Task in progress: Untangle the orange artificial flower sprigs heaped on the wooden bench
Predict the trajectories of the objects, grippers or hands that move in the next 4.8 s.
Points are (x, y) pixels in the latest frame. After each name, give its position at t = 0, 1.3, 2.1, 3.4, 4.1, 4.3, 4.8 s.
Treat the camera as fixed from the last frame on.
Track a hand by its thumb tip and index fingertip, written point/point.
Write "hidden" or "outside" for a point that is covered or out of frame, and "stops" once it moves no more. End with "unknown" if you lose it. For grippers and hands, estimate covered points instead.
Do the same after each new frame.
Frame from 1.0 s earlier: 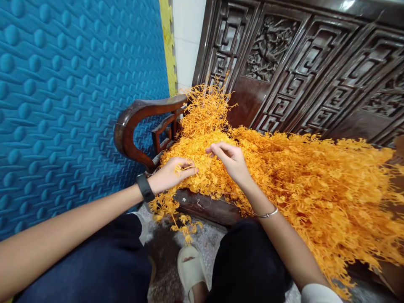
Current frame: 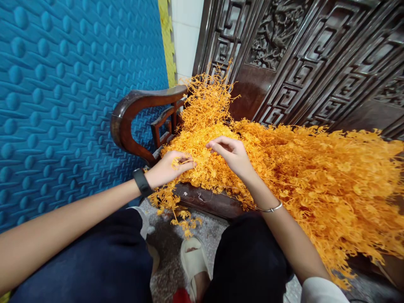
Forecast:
bunch of orange artificial flower sprigs: (170, 201) (169, 200) (170, 200) (170, 200) (170, 202) (168, 202) (168, 215)
left hand: (198, 164)/(192, 172) (198, 164)/(192, 172) (199, 165)/(194, 172) (199, 165)/(197, 164) (203, 171)/(203, 167) (203, 165)/(197, 171) (199, 169)/(189, 179)
right hand: (210, 144)/(208, 150) (209, 144)/(208, 151) (211, 143)/(209, 150) (205, 154)/(204, 148) (207, 147)/(215, 147) (213, 143)/(220, 144) (243, 132)/(247, 133)

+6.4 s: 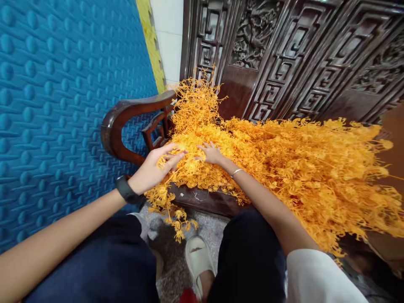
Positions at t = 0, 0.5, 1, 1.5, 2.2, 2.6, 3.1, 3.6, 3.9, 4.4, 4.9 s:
bunch of orange artificial flower sprigs: (165, 201) (159, 208) (153, 209) (151, 211) (149, 220) (153, 209) (152, 218) (156, 218) (156, 212) (160, 212) (167, 204)
left hand: (187, 156)/(186, 153) (179, 161)/(179, 158) (174, 162)/(174, 170) (180, 167)/(176, 173) (169, 166)/(169, 173) (176, 166)/(177, 173) (184, 169)/(186, 171) (183, 173)/(183, 181) (180, 173)/(177, 180) (187, 176)/(179, 182) (186, 155)/(186, 167)
right hand: (195, 160)/(196, 146) (197, 157)/(199, 142) (202, 147)/(199, 144) (188, 154)/(197, 153) (213, 139)/(216, 135) (207, 143)/(206, 138) (178, 162)/(184, 160) (215, 141)/(218, 138) (205, 145)/(208, 140) (167, 173)/(168, 174) (185, 145)/(189, 148)

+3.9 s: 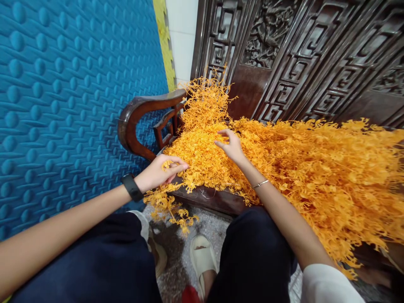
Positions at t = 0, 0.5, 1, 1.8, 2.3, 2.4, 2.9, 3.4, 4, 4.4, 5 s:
bunch of orange artificial flower sprigs: (166, 204) (169, 204) (176, 197) (175, 204) (171, 198) (171, 199) (173, 199) (173, 196) (172, 195) (166, 197) (171, 201)
left hand: (190, 167)/(186, 175) (196, 171)/(188, 176) (196, 151)/(195, 162) (195, 155)/(195, 167) (189, 148)/(184, 153) (191, 149)/(183, 154) (192, 149)/(191, 151) (193, 151)/(189, 155) (195, 163)/(194, 166) (187, 154)/(185, 159) (187, 154)/(182, 155)
right hand: (214, 142)/(217, 137) (179, 166)/(179, 167) (195, 141)/(199, 144) (234, 135)/(235, 133) (213, 141)/(216, 128) (214, 141)/(216, 129) (214, 139)/(215, 137) (193, 156)/(195, 153) (210, 142)/(215, 145) (225, 141)/(225, 135) (179, 166)/(191, 169)

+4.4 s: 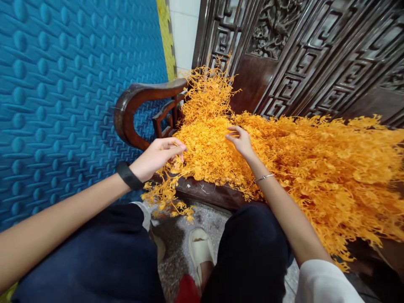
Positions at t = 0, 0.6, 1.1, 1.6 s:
bunch of orange artificial flower sprigs: (165, 192) (171, 196) (161, 198) (170, 258)
left hand: (189, 148)/(186, 153) (188, 147)/(183, 149) (191, 140)/(186, 143) (200, 142)/(203, 152)
right hand: (226, 136)/(227, 130) (180, 160)/(192, 164) (194, 142)/(204, 137) (193, 175)/(185, 160)

